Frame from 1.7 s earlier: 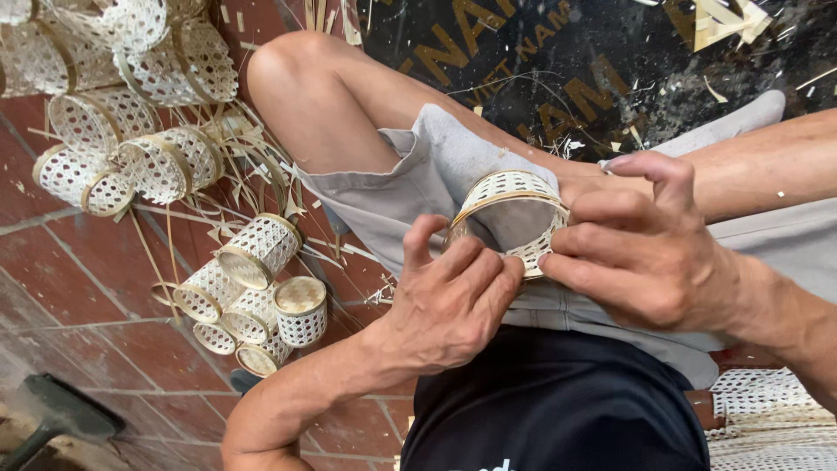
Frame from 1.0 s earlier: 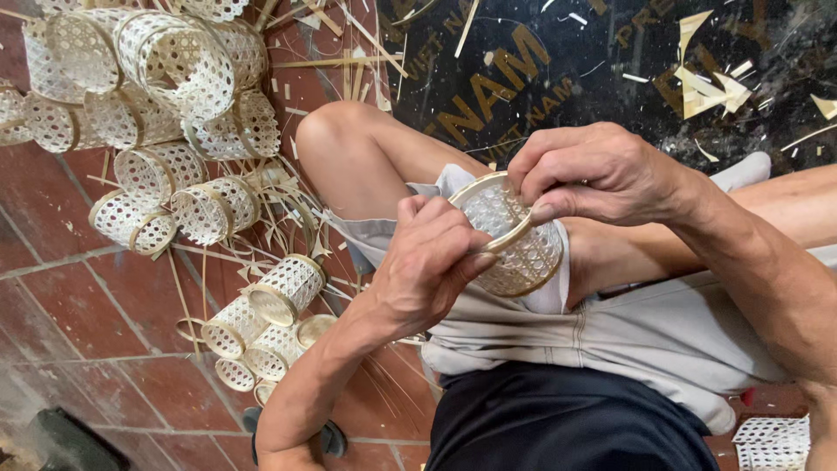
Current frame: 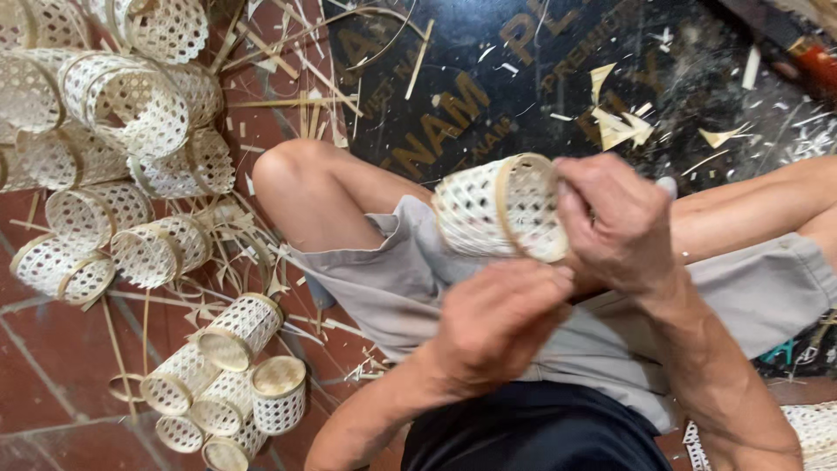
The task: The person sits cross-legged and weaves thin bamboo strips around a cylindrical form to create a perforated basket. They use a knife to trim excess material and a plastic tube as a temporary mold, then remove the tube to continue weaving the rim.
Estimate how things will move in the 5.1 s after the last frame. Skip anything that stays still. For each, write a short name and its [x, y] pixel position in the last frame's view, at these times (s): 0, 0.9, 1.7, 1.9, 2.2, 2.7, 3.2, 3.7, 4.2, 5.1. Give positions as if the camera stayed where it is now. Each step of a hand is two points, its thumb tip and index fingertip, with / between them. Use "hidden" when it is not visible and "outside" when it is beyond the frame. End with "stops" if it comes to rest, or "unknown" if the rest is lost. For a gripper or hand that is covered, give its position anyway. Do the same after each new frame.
woven bamboo basket: [500, 208] [511, 157] [521, 159] [518, 179] [515, 181] [507, 201] [492, 140] [507, 132] [512, 132] [498, 143]
red-handled knife: [789, 37] [789, 37] [789, 37] [789, 37] [789, 37] [789, 37] [764, 36] [552, 115] [549, 107] [584, 72]
left hand: [537, 283]/[540, 264] [489, 142]/[485, 127] [487, 157]/[491, 116] [508, 154]/[496, 141] [496, 164]/[494, 145] [491, 175]/[491, 163] [467, 127]/[454, 105] [474, 112]/[465, 108] [476, 110]/[469, 121] [494, 117]/[477, 114]
right hand: [561, 181]/[557, 163] [520, 120]/[540, 129] [549, 148]/[555, 139] [535, 149]/[535, 141] [523, 152]/[530, 144] [508, 172]/[508, 164] [797, 83]/[814, 69] [584, 168]/[608, 130] [583, 154]/[589, 116] [570, 118]/[584, 95]

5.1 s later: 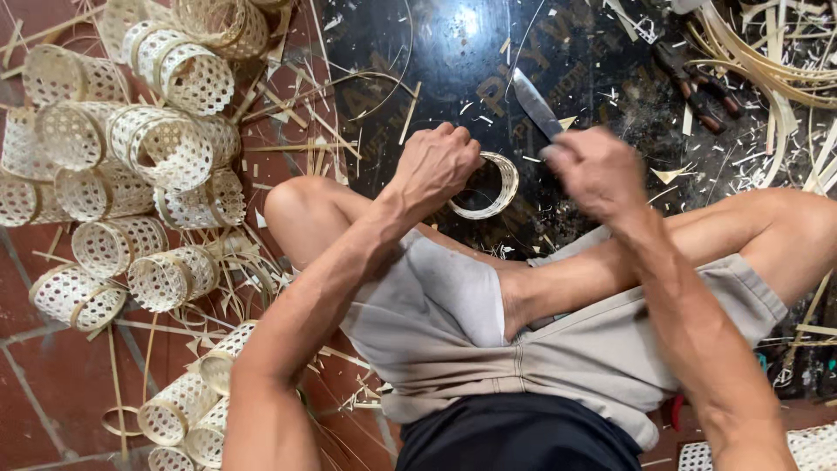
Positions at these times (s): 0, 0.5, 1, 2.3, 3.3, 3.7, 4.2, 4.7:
woven bamboo basket: [483, 184] [474, 203] [478, 211] [486, 235] [480, 247] [476, 281] [476, 279] [481, 237]
red-handled knife: [549, 124] [559, 151] stops
left hand: [478, 162]/[463, 160] [460, 176]/[456, 173] [460, 183]/[456, 168] [471, 218]/[459, 218] [466, 268]/[458, 257] [469, 329]/[456, 318] [475, 328]/[466, 325] [449, 231]/[440, 226]
right hand: [544, 163]/[555, 143] [498, 188]/[507, 192] [513, 176]/[511, 166] [491, 205]/[506, 213] [515, 262]/[519, 248] [508, 327]/[506, 311] [513, 324]/[514, 311] [521, 220]/[515, 210]

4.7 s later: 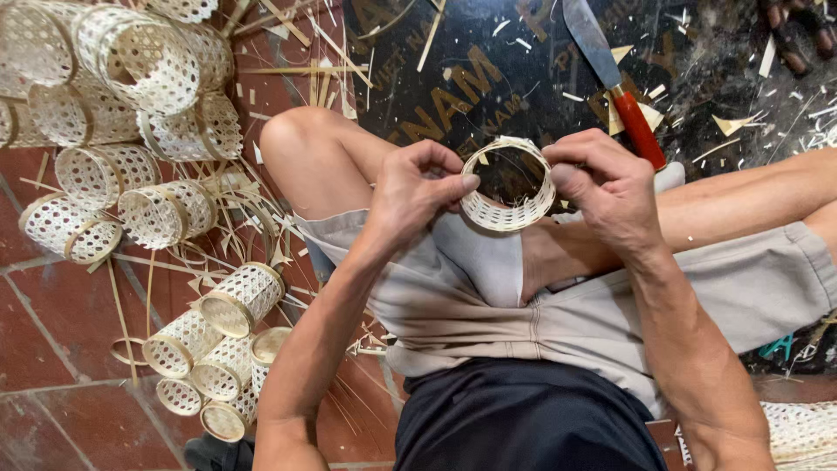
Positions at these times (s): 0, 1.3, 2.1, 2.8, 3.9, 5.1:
woven bamboo basket: [506, 186] [519, 173] [524, 174] [525, 171] [525, 185] [520, 191]
left hand: [471, 177]/[461, 171] [523, 141]/[500, 142] [511, 151]/[502, 149] [511, 151]/[516, 130] [516, 163]/[511, 159] [510, 171]/[504, 167]
right hand: [555, 168]/[549, 156] [537, 149]/[545, 129] [553, 160]/[558, 139] [550, 153]/[548, 127] [554, 154]/[557, 157] [537, 163]/[543, 158]

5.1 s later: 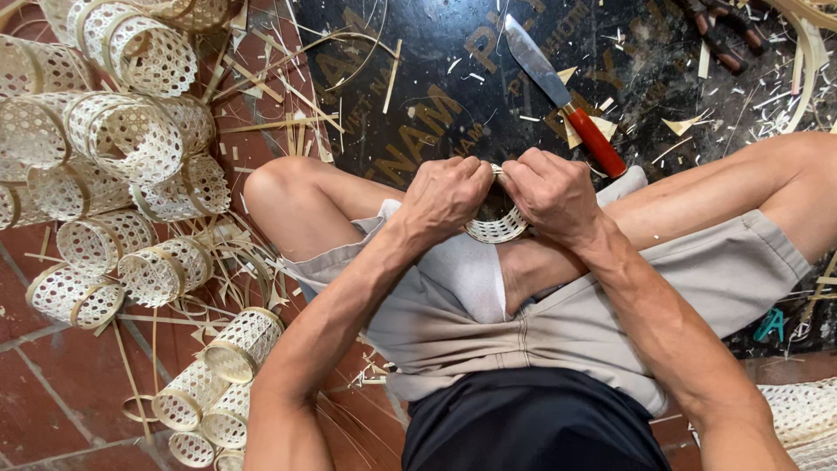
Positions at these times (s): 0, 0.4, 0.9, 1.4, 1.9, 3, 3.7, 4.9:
woven bamboo basket: [494, 205] [496, 194] [494, 191] [494, 195] [492, 193] [508, 164] [508, 187] [478, 158]
left hand: [483, 187]/[477, 184] [483, 178]/[478, 166] [487, 163]/[476, 162] [491, 166]/[479, 167] [473, 177]/[483, 149] [454, 158]/[461, 133] [490, 174]/[491, 169] [450, 145]/[447, 143]
right hand: [506, 177]/[511, 172] [508, 164]/[515, 163] [512, 163]/[515, 160] [508, 161]/[522, 174] [527, 184]/[528, 167] [550, 161]/[555, 140] [515, 172]/[511, 163] [508, 144]/[506, 134]

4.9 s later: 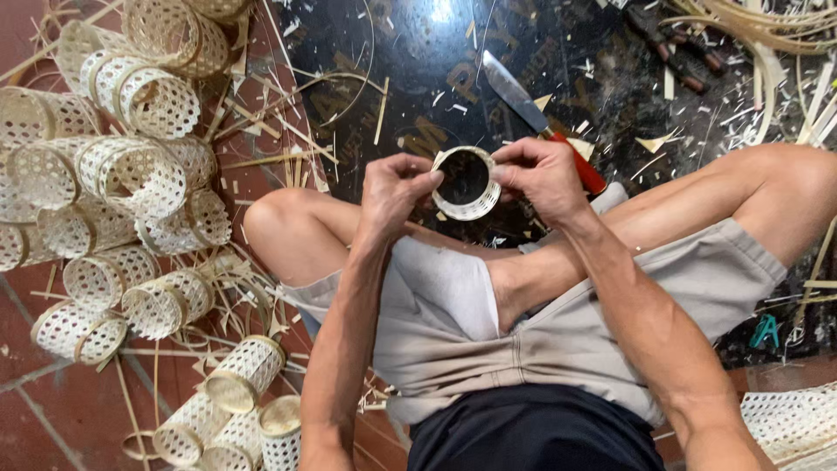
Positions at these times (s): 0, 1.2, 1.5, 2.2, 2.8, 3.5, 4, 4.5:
woven bamboo basket: [466, 182] [464, 181] [483, 179] [477, 174] stops
left hand: [440, 171]/[437, 169] [439, 179]/[438, 161] [431, 182]/[433, 167] [385, 168]/[391, 160] [386, 157]/[393, 149] [382, 165]/[390, 155] [385, 163]/[393, 156] [386, 158]/[394, 150]
right hand: [494, 168]/[492, 158] [494, 174]/[491, 153] [515, 158]/[513, 141] [740, 5]/[733, 25] outside [718, 18]/[710, 32] outside/[736, 5] [694, 34]/[692, 37]

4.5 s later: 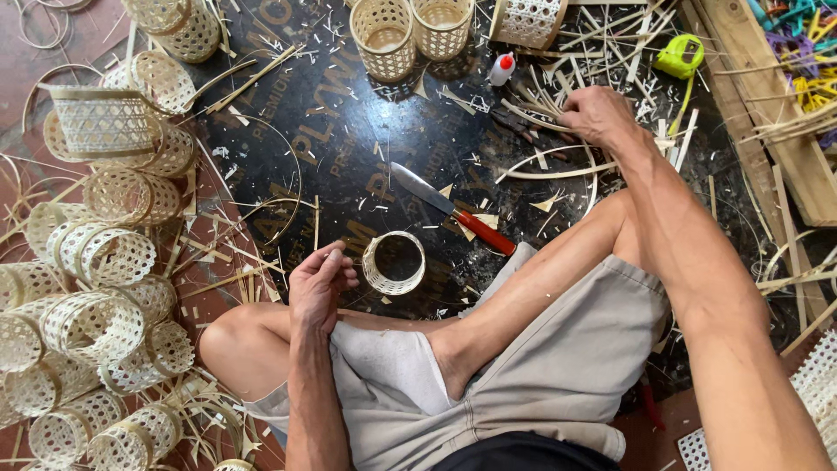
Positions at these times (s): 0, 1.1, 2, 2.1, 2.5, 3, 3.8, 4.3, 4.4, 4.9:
woven bamboo basket: [392, 263] [392, 263] [392, 263] [386, 245] [387, 243] [384, 236] [395, 237] [389, 243] stops
thin curved bamboo strip: [562, 173] [531, 179] [533, 239] [541, 241] [545, 232] [532, 237] [424, 267] [436, 273] [429, 268] [424, 270]
left hand: [334, 252]/[342, 244] [360, 245]/[355, 230] [365, 254]/[359, 242] [382, 234]/[375, 219] [381, 255]/[370, 237] [381, 250]/[367, 230] [382, 238]/[385, 232] [381, 247]/[384, 229] [390, 244]/[380, 229] [390, 231]/[381, 226]
right hand: [555, 111]/[556, 113] [609, 139]/[621, 106] [599, 186]/[593, 174] [615, 183]/[606, 175] [621, 182]/[608, 176] [576, 167]/[567, 155] [415, 259]/[416, 259] [437, 232]/[429, 219] [426, 228]/[420, 217] [423, 212]/[418, 203]

